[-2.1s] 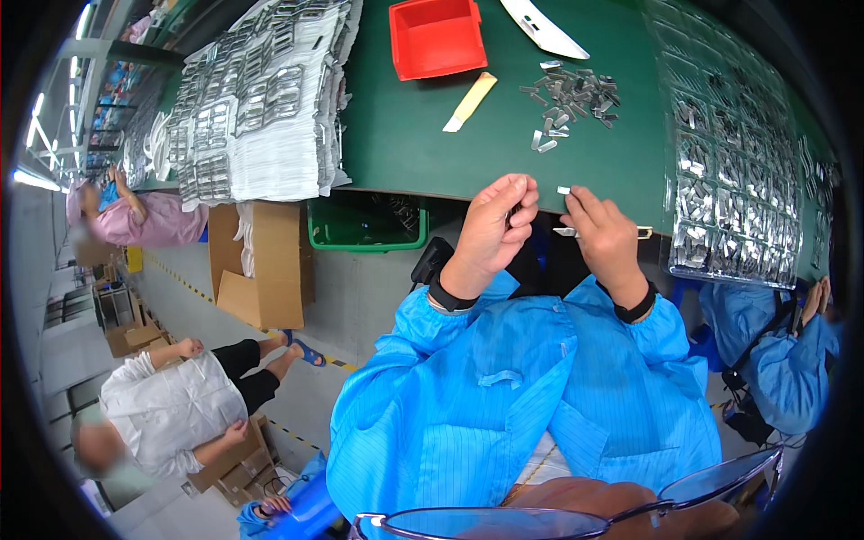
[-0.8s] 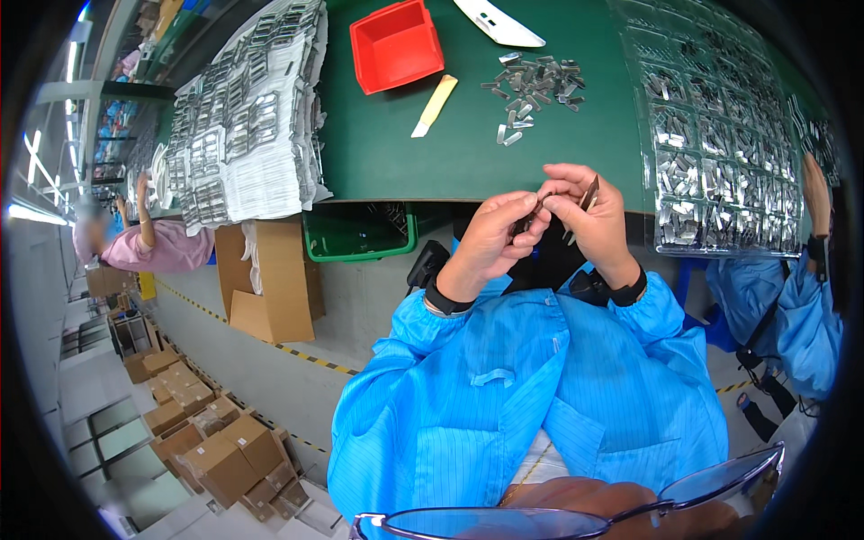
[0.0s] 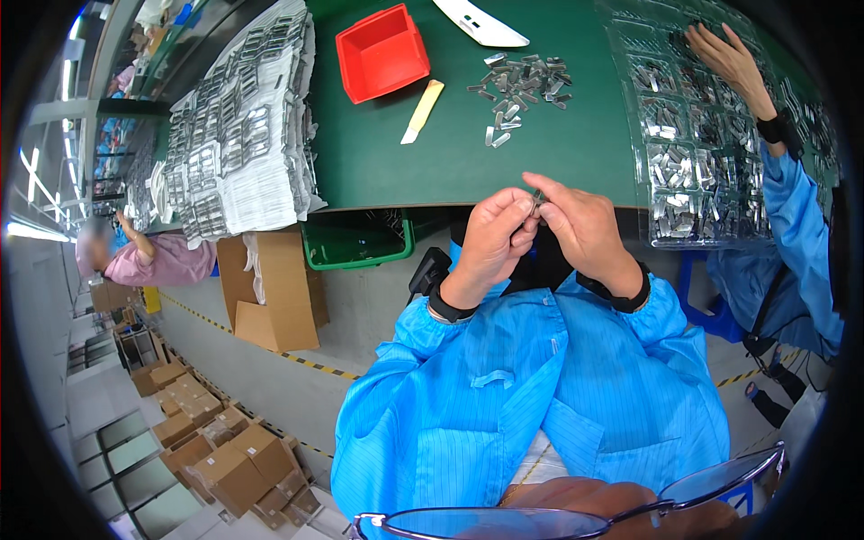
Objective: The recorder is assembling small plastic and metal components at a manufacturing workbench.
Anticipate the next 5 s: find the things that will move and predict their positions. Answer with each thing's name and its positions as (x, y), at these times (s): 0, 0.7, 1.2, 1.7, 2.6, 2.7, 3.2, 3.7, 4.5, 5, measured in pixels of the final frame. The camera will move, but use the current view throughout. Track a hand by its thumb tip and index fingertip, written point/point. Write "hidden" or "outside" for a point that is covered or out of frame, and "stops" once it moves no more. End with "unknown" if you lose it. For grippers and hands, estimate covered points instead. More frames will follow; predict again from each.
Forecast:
slim metal hand tool with yellowish handle: (568, 202) (561, 201) (590, 201) (596, 204) (608, 212) (610, 213) (612, 208) hidden hidden hidden
stack of small metal strips: (532, 211) (522, 222) (465, 224) (469, 221) (511, 200) (515, 203) (518, 211) (519, 213) (539, 143) hidden
small silver metal strip: (539, 198) (527, 214) hidden hidden hidden hidden hidden hidden hidden hidden
small silver metal strip: (501, 139) (501, 139) (506, 147) (524, 187) (521, 195) (521, 196) (522, 204) hidden hidden hidden
left hand: (522, 199)/(531, 210) (519, 198)/(529, 214) (462, 204)/(470, 219) (469, 194)/(477, 200) (501, 191)/(510, 198) (504, 193)/(513, 201) (506, 197)/(517, 209) (512, 200)/(520, 213) (536, 124)/(541, 136) (647, 11)/(645, 13)
right hand: (543, 207)/(532, 177) (536, 194)/(531, 197) (520, 187)/(510, 161) (529, 197)/(520, 183) (535, 200)/(525, 165) (535, 200)/(524, 164) (529, 212)/(517, 181) (541, 201)/(526, 182) (553, 232)/(550, 242) (558, 253)/(559, 263)

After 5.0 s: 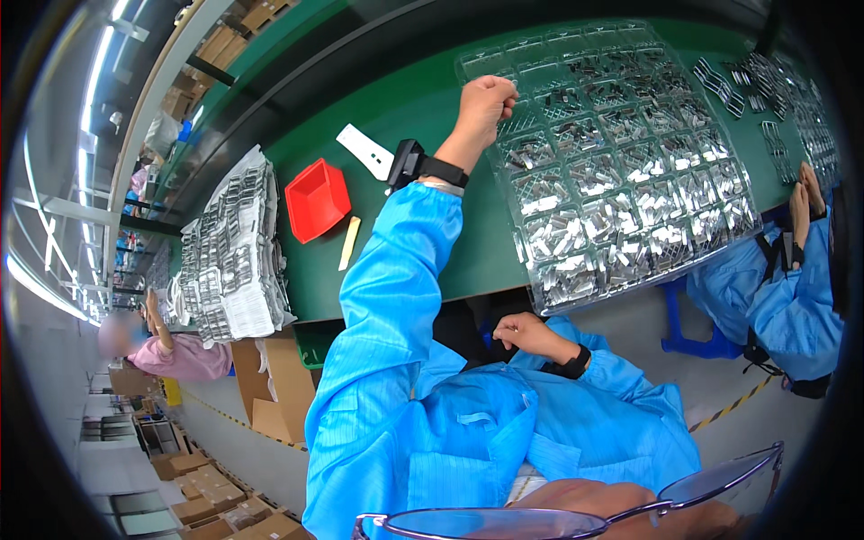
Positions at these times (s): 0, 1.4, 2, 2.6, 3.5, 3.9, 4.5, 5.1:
pile of small metal strips: hidden (397, 198) (407, 201) (404, 216) stops
small silver metal strip: hidden hidden hidden (418, 225) (422, 265) (424, 270) (431, 279) (428, 276)
left hand: (513, 88)/(513, 90) (451, 193)/(446, 171) (443, 219)/(446, 208) (416, 231)/(419, 222) (421, 273)/(412, 271) (423, 279)/(414, 277) (430, 282)/(422, 282) (420, 280)/(422, 279)
right hand: (495, 333)/(500, 341) (495, 346)/(499, 349) (486, 343)/(491, 347) (455, 309)/(444, 301) (435, 279)/(422, 249) (438, 283)/(420, 258) (435, 270)/(435, 276) (440, 248)/(447, 244)

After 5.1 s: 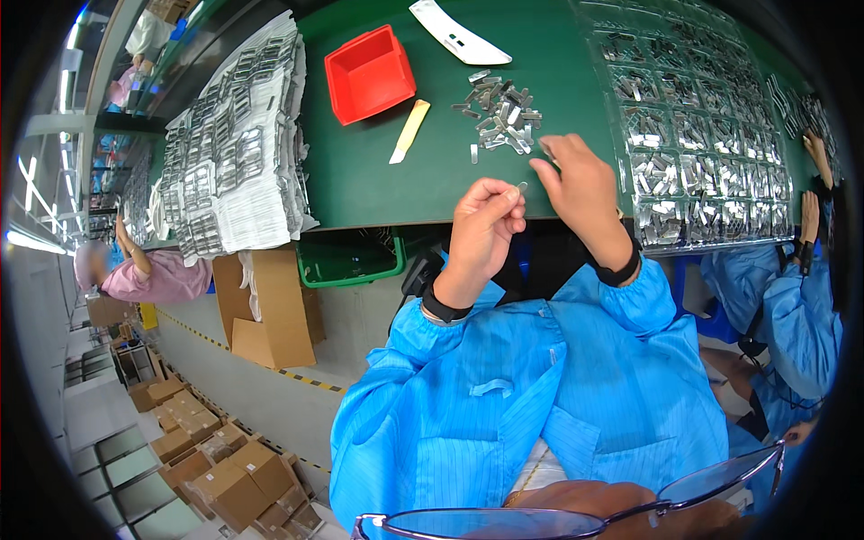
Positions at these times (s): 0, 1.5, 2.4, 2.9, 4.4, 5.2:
slim metal hand tool with yellowish handle: hidden (603, 189) (548, 183) (570, 190) hidden hidden
small silver metal strip: hidden (522, 143) (524, 173) (533, 185) (520, 205) (526, 220)
left hand: (509, 191)/(511, 191) (516, 171)/(513, 152) (513, 170)/(518, 180) (522, 186)/(528, 193) (503, 198)/(517, 221) (507, 214)/(521, 221)
right hand: (540, 158)/(548, 155) (532, 151)/(532, 135) (525, 188)/(518, 159) (538, 197)/(525, 174) (535, 217)/(509, 182) (537, 170)/(527, 144)

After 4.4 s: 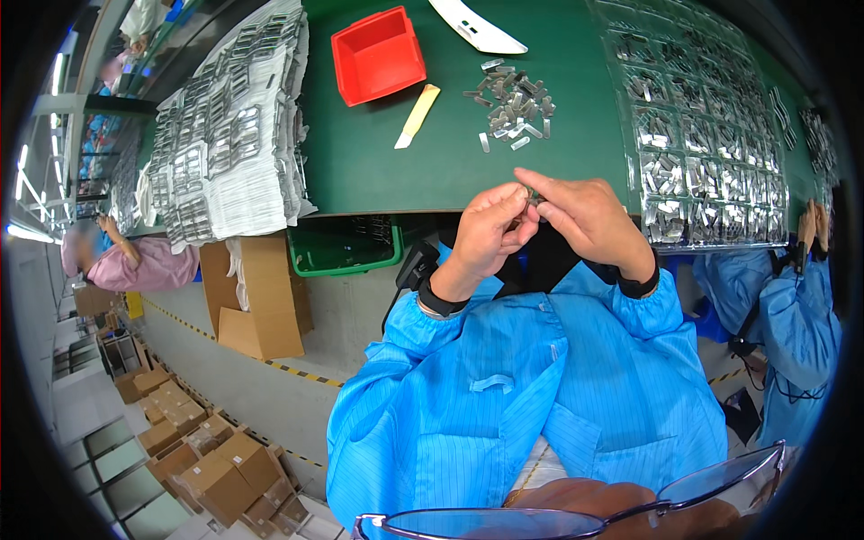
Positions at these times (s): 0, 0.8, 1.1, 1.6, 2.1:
small silver metal strip: (520, 142) (520, 142) (528, 161) (534, 199) (526, 210)
left hand: (515, 189)/(529, 213) (520, 205)/(533, 213) (474, 200)/(492, 205) (506, 200)/(526, 223) (519, 204)/(527, 222)
right hand: (548, 209)/(524, 172) (550, 163)/(541, 135) (538, 204)/(527, 175) (537, 220)/(528, 200) (544, 223)/(531, 203)

